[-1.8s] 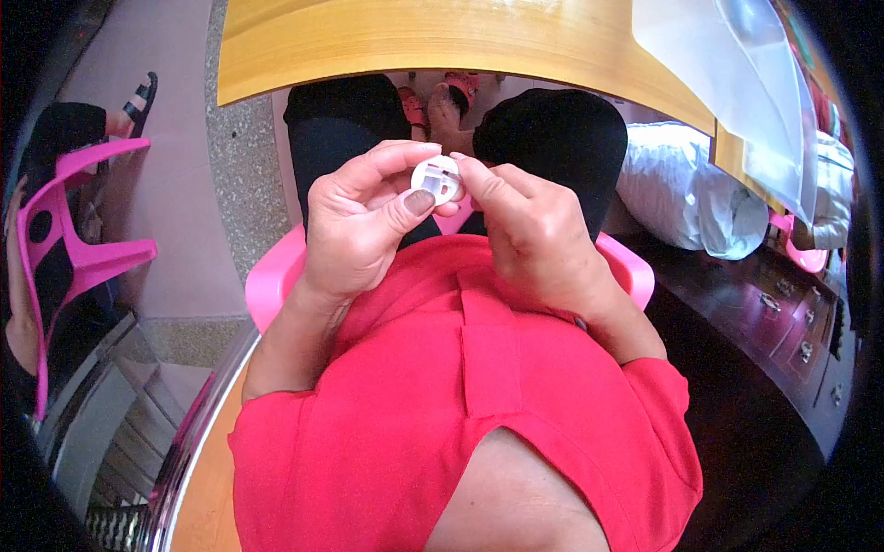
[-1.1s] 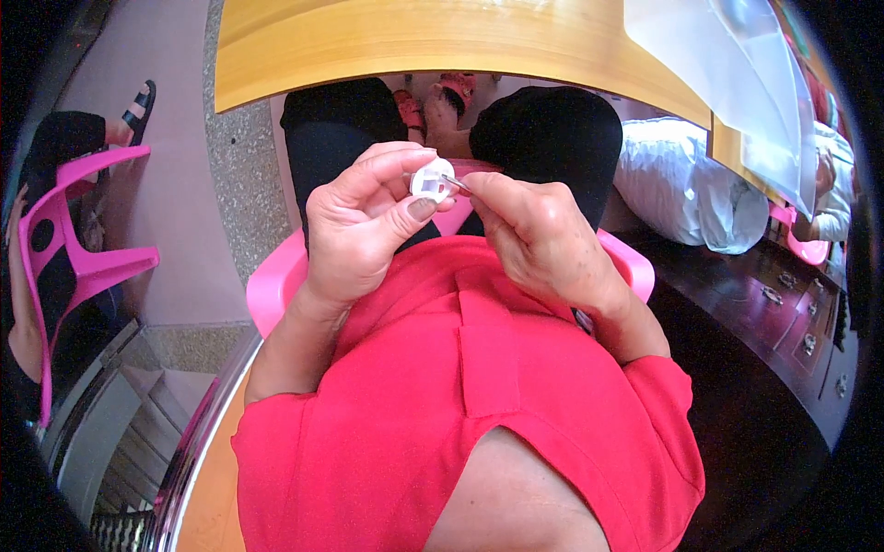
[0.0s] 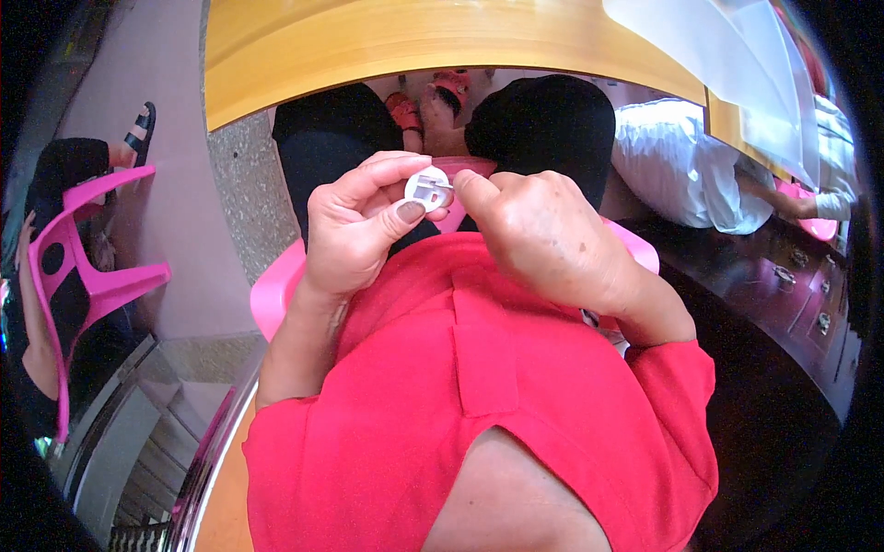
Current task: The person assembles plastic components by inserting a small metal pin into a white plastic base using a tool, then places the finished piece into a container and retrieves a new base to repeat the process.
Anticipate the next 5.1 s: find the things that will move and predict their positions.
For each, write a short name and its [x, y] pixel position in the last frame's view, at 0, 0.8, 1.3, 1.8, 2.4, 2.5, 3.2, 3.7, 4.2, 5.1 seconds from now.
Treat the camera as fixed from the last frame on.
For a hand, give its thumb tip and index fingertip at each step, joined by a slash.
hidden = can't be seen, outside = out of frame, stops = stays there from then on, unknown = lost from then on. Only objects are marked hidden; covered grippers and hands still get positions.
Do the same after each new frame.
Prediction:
round white plastic base: [428, 189] [424, 185] [415, 174] [416, 172] [414, 169] [414, 170] [433, 189] [444, 194] [429, 193] [439, 207]
thin metal tool: [443, 186] [443, 184] [445, 185] [439, 184] [438, 185] [438, 185] hidden hidden [457, 203] [452, 197]
left hand: [424, 210]/[429, 164] [424, 200]/[429, 157] [412, 191]/[412, 144] [414, 191]/[411, 145] [412, 193]/[408, 145] [412, 194]/[408, 146] [439, 202]/[436, 171] [441, 202]/[446, 181] [393, 185]/[428, 164] [431, 197]/[443, 188]
right hand: [493, 221]/[486, 198] [484, 212]/[473, 200] [455, 199]/[449, 209] [449, 200]/[438, 211] [448, 203]/[443, 213] [448, 203]/[441, 211] [476, 226]/[483, 210] [496, 232]/[495, 212] [506, 234]/[510, 220] [485, 241]/[495, 228]

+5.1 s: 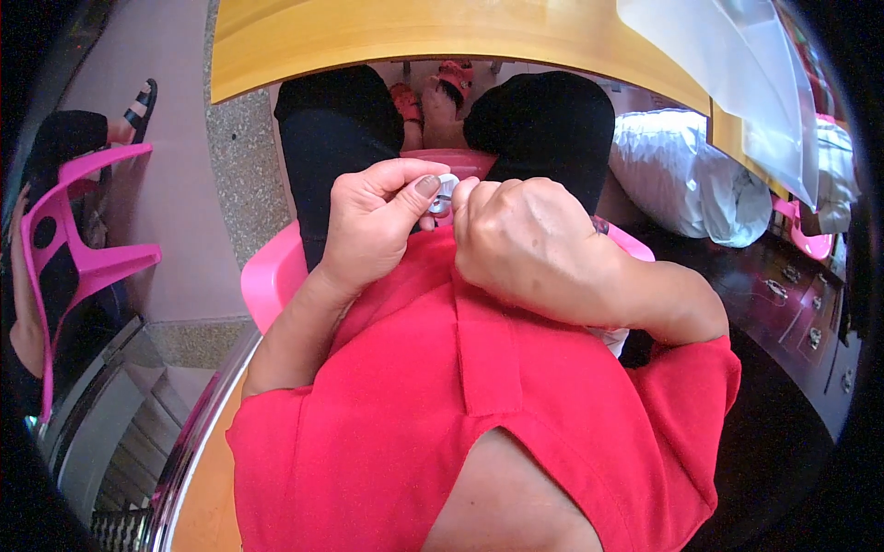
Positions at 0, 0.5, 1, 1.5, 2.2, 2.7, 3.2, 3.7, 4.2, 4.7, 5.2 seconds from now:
round white plastic base: [442, 193] [443, 173] hidden hidden hidden hidden hidden hidden hidden hidden hidden
round white plastic base: hidden hidden outside outside [476, 104] [457, 197] [389, 255] [370, 299] [364, 296] [372, 266] [372, 259]
thin metal tool: [457, 183] [455, 180] [492, 143] [490, 147] [528, 97] [493, 172] [438, 240] [396, 286] [387, 281] [397, 257] [391, 244]
left hand: [435, 183]/[447, 175] [434, 163]/[447, 156] unknown
right hand: [487, 230]/[498, 217] [496, 208]/[491, 185] [518, 179]/[516, 162] [519, 187]/[518, 170] [536, 142]/[530, 113] [481, 203]/[472, 196] [474, 262]/[445, 230] [433, 299]/[405, 277] [427, 304]/[391, 273] [452, 265]/[408, 246] [442, 265]/[403, 233]

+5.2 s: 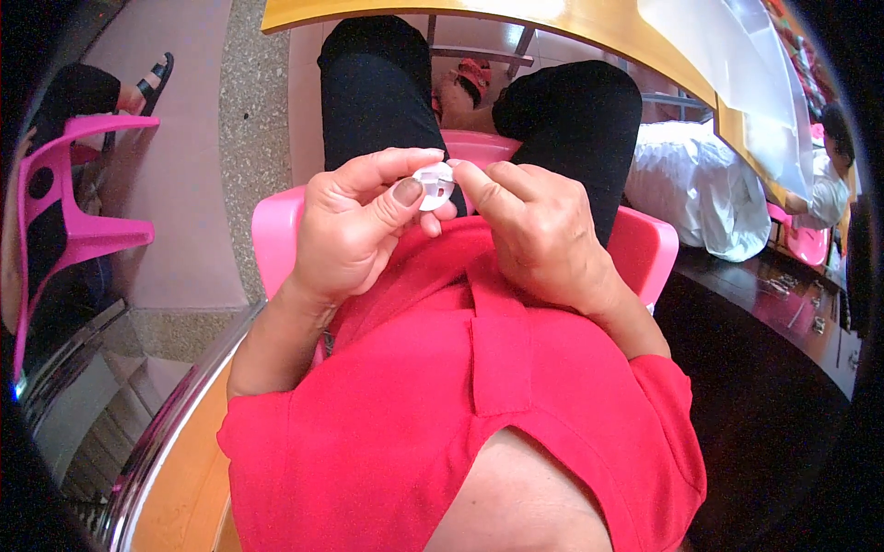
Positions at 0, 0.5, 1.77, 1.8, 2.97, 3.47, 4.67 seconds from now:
round white plastic base: [432, 186] [434, 163] [431, 174] [433, 175] [440, 182] [430, 179] [429, 165]
thin metal tool: [446, 181] [460, 167] [439, 173] [441, 175] [452, 178] [437, 174] [437, 176]
left hand: [412, 186]/[436, 158] [407, 158]/[434, 135] [422, 174]/[436, 147] [422, 177]/[437, 149] [430, 183]/[447, 155] [419, 177]/[437, 151] [423, 172]/[430, 144]
right hand: [494, 210]/[464, 166] [494, 196]/[473, 171] [483, 201]/[463, 189] [484, 203]/[464, 192] [501, 213]/[489, 193] [483, 200]/[471, 190] [466, 196]/[453, 191]

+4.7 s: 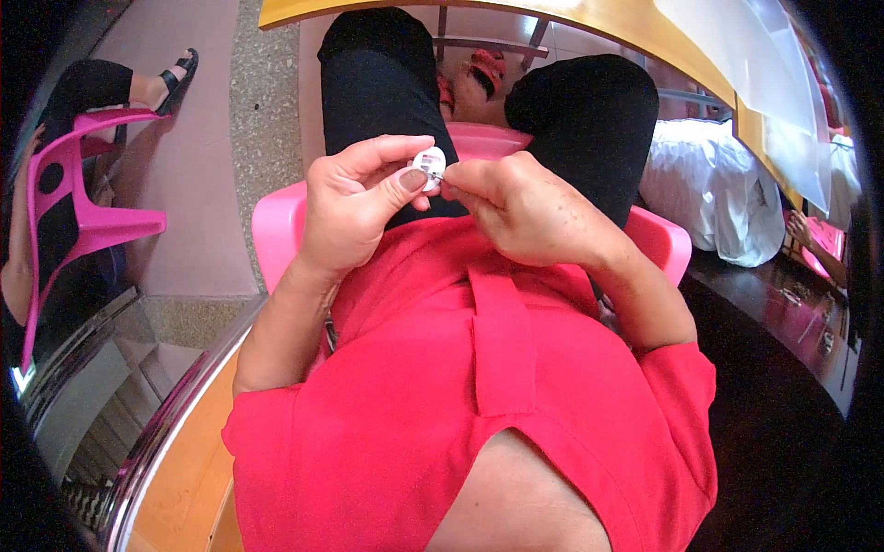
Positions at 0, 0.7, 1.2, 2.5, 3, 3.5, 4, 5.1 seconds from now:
round white plastic base: [428, 167] [432, 163] [431, 175] outside hidden hidden hidden hidden
round white plastic base: hidden hidden hidden outside outside outside outside [393, 171]
thin metal tool: [438, 177] [455, 171] [443, 182] [504, 141] [526, 134] hidden hidden [448, 182]
left hand: [422, 174]/[430, 144] [416, 160]/[433, 136] [415, 161]/[436, 146] outside unknown
right hand: [468, 199]/[454, 192] [504, 201]/[496, 192] [490, 212]/[485, 191] [541, 169]/[536, 163] [555, 172]/[546, 150] [549, 169]/[546, 167] [550, 162]/[550, 157] [475, 218]/[482, 198]

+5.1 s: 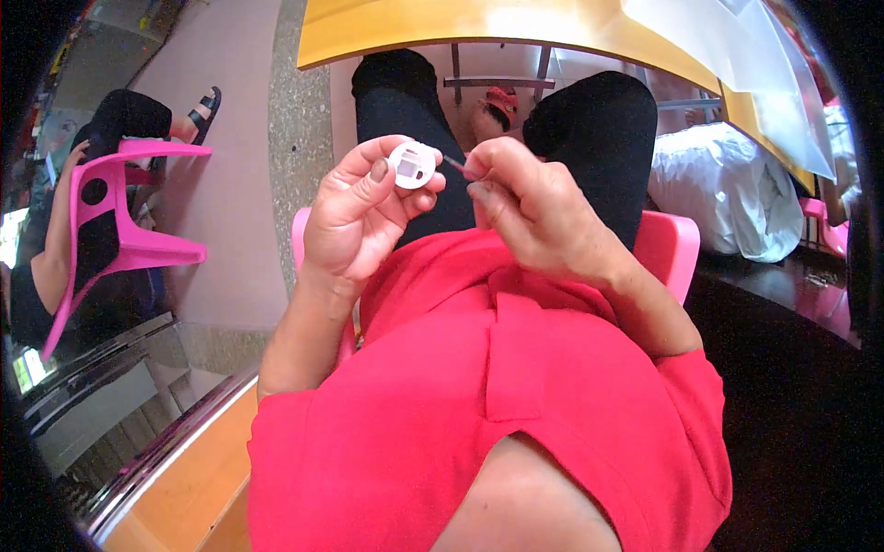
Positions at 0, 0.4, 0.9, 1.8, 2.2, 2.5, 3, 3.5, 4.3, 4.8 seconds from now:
round white plastic base: [413, 164] [417, 183] [406, 202] [406, 208] [408, 197] [409, 201] [419, 217] [425, 220] [426, 220] [418, 209]
thin metal tool: [454, 164] [435, 191] [422, 207] [423, 206] [429, 198] [426, 197] [431, 213] [436, 218] [434, 217] [430, 207]
left hand: [382, 167]/[409, 141] [398, 193]/[405, 155] [386, 209]/[397, 180] [387, 211]/[402, 184] [387, 204]/[402, 179] [392, 208]/[405, 181] [409, 225]/[418, 200] [409, 218]/[423, 199] [412, 224]/[422, 199] [399, 212]/[413, 187]
right hand: [479, 193]/[483, 175] [466, 223]/[443, 192] [452, 230]/[435, 208] [441, 222]/[422, 211] [448, 216]/[431, 203] [455, 217]/[436, 201] [462, 229]/[448, 223] [478, 243]/[470, 224] [470, 241]/[467, 223] [465, 232]/[461, 213]

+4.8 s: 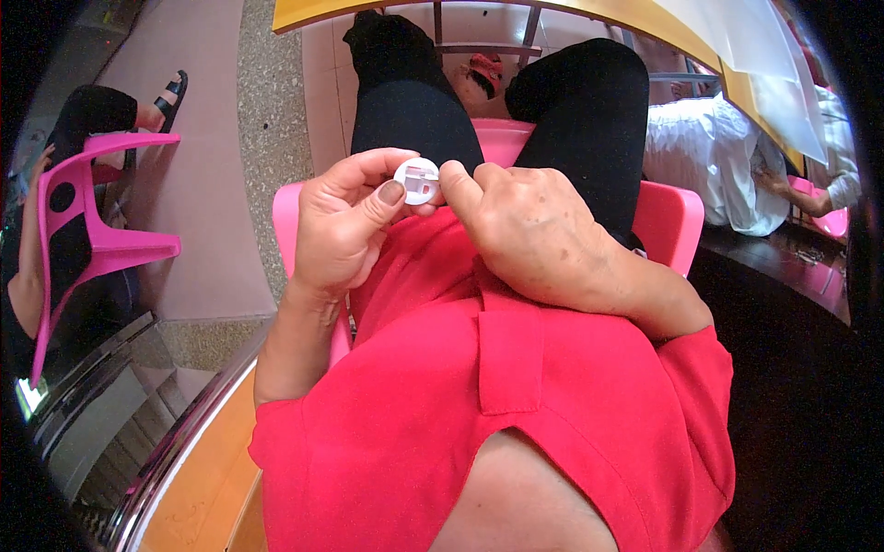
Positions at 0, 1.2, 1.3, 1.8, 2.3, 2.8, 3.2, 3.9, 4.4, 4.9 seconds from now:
round white plastic base: [417, 181] [407, 167] [408, 168] [411, 170] [409, 165] [410, 164] [413, 169] [407, 165] [408, 165] [415, 144]
thin metal tool: [431, 178] [431, 174] [431, 175] [428, 184] [426, 172] [426, 172] [425, 176] [433, 160] [429, 169] [439, 153]
left hand: [397, 185]/[412, 155] [393, 175]/[401, 147] [395, 176]/[400, 149] [401, 180]/[405, 152] [397, 174]/[403, 143] [397, 175]/[403, 144] [402, 174]/[406, 151] [388, 171]/[399, 141] [395, 172]/[399, 141] [403, 150]/[407, 124]
right hand: [473, 205]/[468, 183] [446, 187]/[441, 212] [445, 187]/[440, 211] [453, 210]/[443, 203] [461, 199]/[454, 194] [459, 208]/[454, 194] [463, 199]/[456, 174] [482, 192]/[467, 153] [471, 194]/[469, 164] [484, 180]/[476, 149]

